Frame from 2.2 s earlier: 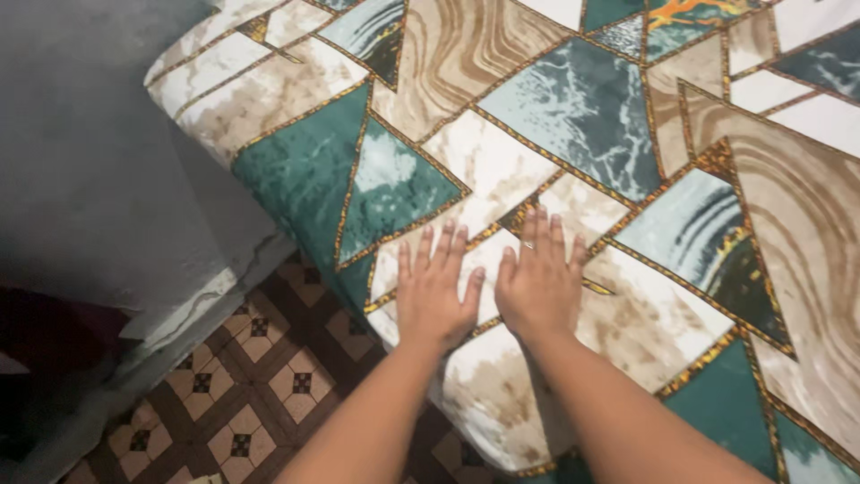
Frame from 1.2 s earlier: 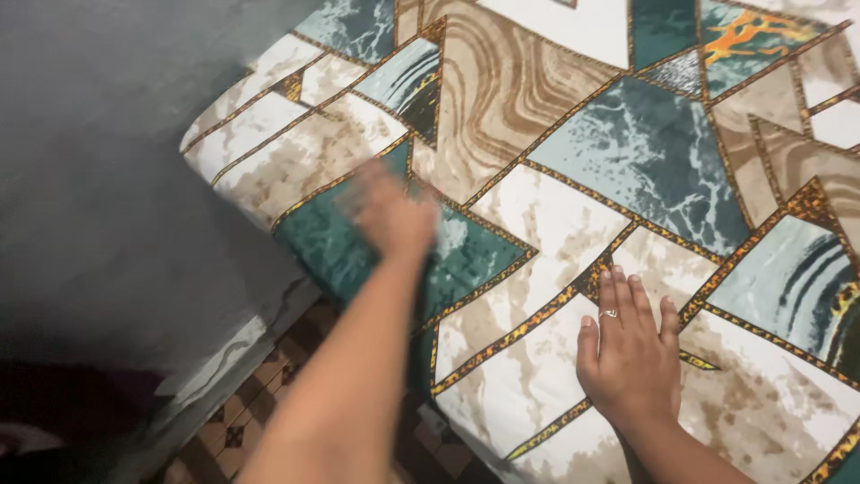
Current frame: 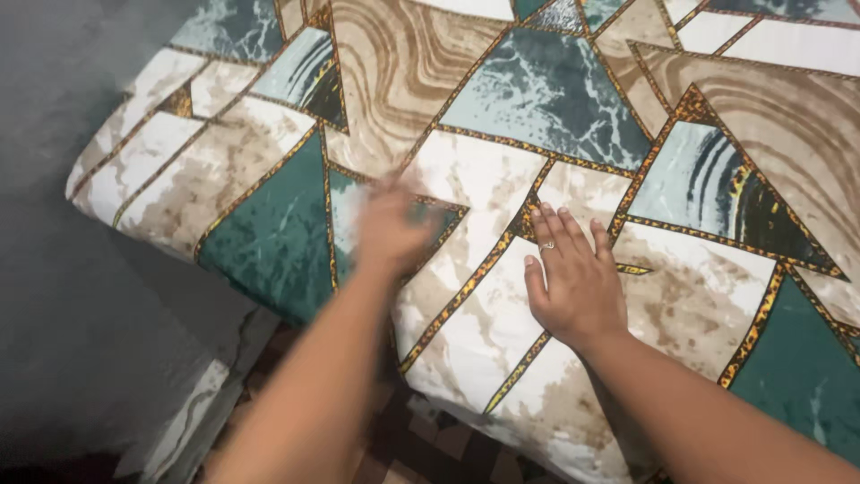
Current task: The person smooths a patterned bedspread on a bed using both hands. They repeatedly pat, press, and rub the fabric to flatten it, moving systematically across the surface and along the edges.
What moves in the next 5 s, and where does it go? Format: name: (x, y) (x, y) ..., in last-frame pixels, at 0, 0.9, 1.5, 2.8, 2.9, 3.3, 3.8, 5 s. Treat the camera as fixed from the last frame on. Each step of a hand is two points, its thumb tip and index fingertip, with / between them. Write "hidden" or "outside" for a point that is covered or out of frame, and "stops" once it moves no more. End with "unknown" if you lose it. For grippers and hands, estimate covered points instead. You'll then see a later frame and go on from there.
geometric marble-patterned bedspread: (524, 188) (510, 185) (491, 168) (491, 185) (493, 183) (496, 188) (502, 201) hidden
left hand: (443, 211)/(417, 198) (435, 217)/(396, 180) (430, 224)/(390, 179) (431, 219)/(387, 180) (433, 220)/(389, 179) (435, 219)/(391, 181) (440, 208)/(398, 179) (654, 249)/(619, 194)
right hand: (530, 261)/(538, 213) (528, 262)/(535, 213) (460, 204)/(457, 170) (604, 201)/(632, 154) (480, 191)/(505, 148) (537, 181)/(577, 142) (661, 233)/(725, 206) unknown

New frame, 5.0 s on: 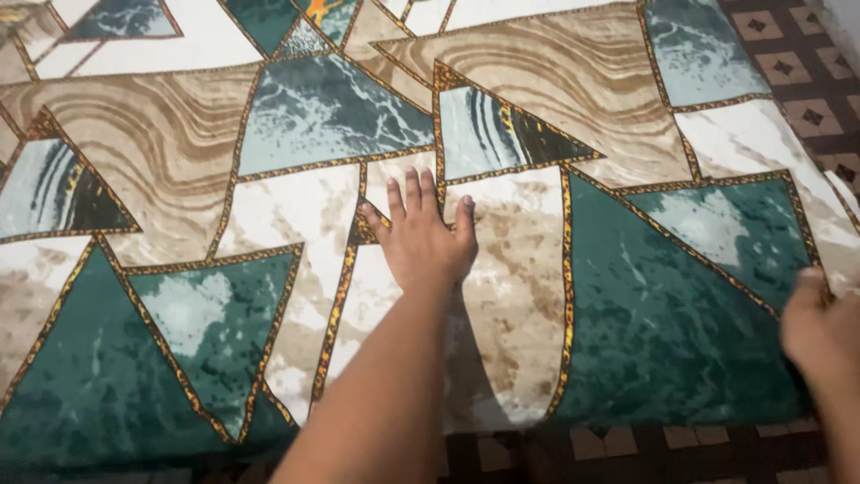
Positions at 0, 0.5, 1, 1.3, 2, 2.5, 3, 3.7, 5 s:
geometric marble-patterned bedspread: hidden (400, 217) (396, 216) (395, 215) (340, 221) (307, 211) (283, 177) (198, 200) (189, 225)

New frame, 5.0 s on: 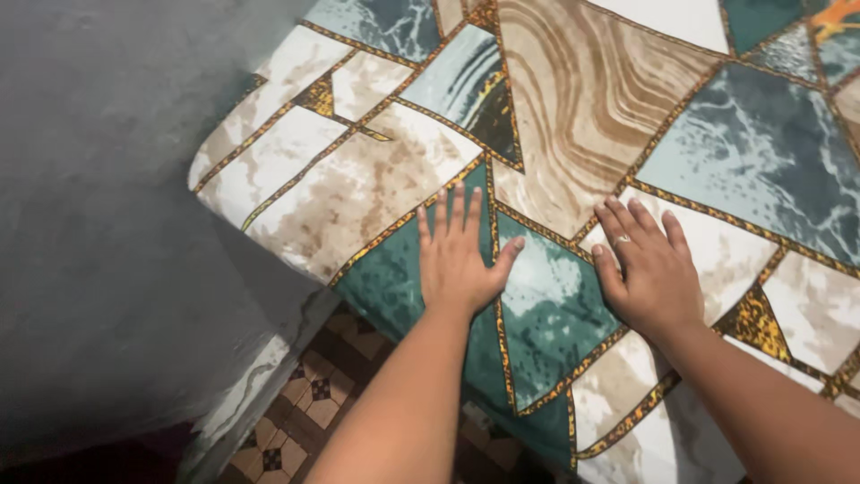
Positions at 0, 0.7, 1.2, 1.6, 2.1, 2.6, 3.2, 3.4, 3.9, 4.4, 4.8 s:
geometric marble-patterned bedspread: (591, 202) (519, 112) (497, 91) (494, 81) (508, 95) (483, 90) (429, 81) (403, 83) (359, 69) (375, 75) (388, 58)
left hand: (520, 242)/(475, 187) (510, 237)/(449, 185) (480, 229)/(449, 192) (391, 153)/(351, 116) (244, 200)/(194, 230) (337, 151)/(266, 153) (335, 152)/(268, 152) (330, 180)/(272, 153) (307, 168)/(260, 145) (244, 129)/(216, 115) (247, 119)/(216, 122)
right hand: (599, 250)/(601, 206) (453, 157)/(445, 126) (442, 160)/(425, 126) (442, 159)/(423, 125) (442, 156)/(425, 124) (442, 160)/(425, 128) (367, 134)/(354, 100) (279, 130)/(257, 95) (267, 135)/(257, 97) stops

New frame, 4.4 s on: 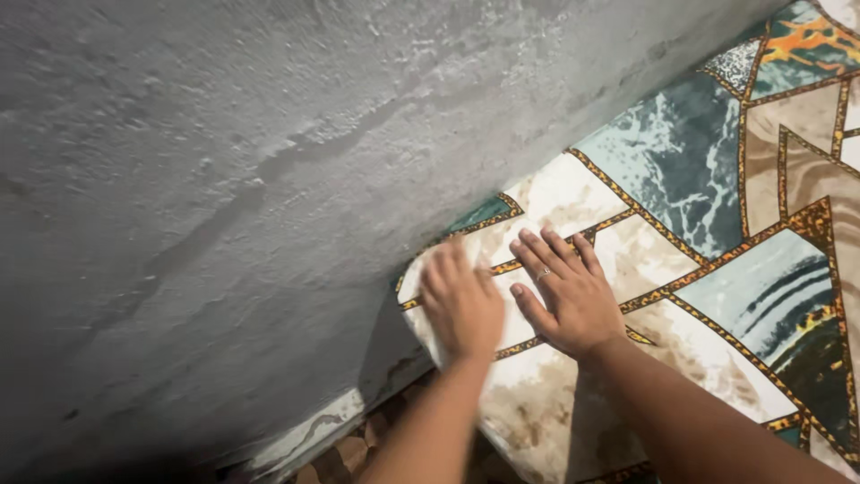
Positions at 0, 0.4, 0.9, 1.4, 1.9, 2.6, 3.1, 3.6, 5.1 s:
geometric marble-patterned bedspread: (685, 276) (711, 264) (722, 232) (712, 225) (723, 215) (773, 212) (751, 223) (736, 231) outside
left hand: (485, 263)/(457, 235) (492, 253)/(451, 239) (551, 210)/(553, 195) (566, 217)/(552, 188) (555, 204)/(546, 179) (561, 219)/(552, 193) (564, 225)/(554, 185) (556, 239)/(515, 198) (714, 438)/(705, 362)
right hand: (518, 291)/(517, 242) (521, 289)/(517, 242) (575, 265)/(567, 246) (672, 149)/(709, 121) (533, 279)/(519, 263) (559, 336)/(507, 275) (565, 227)/(555, 187) (578, 221)/(578, 178) (704, 413)/(744, 357)

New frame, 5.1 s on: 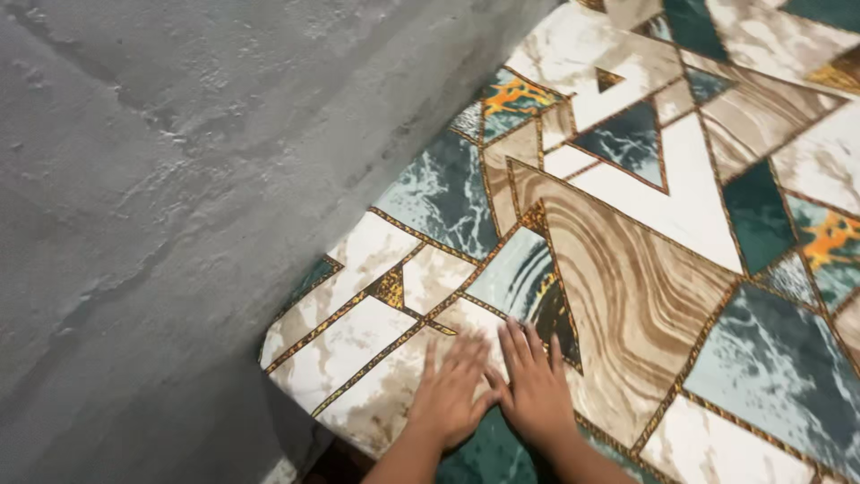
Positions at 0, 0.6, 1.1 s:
geometric marble-patterned bedspread: (625, 255) (658, 310) (691, 339)
left hand: (499, 392)/(485, 341) (485, 395)/(484, 362) (511, 431)/(516, 377)
right hand: (491, 376)/(504, 329) (573, 447)/(606, 435) (528, 435)/(543, 401)

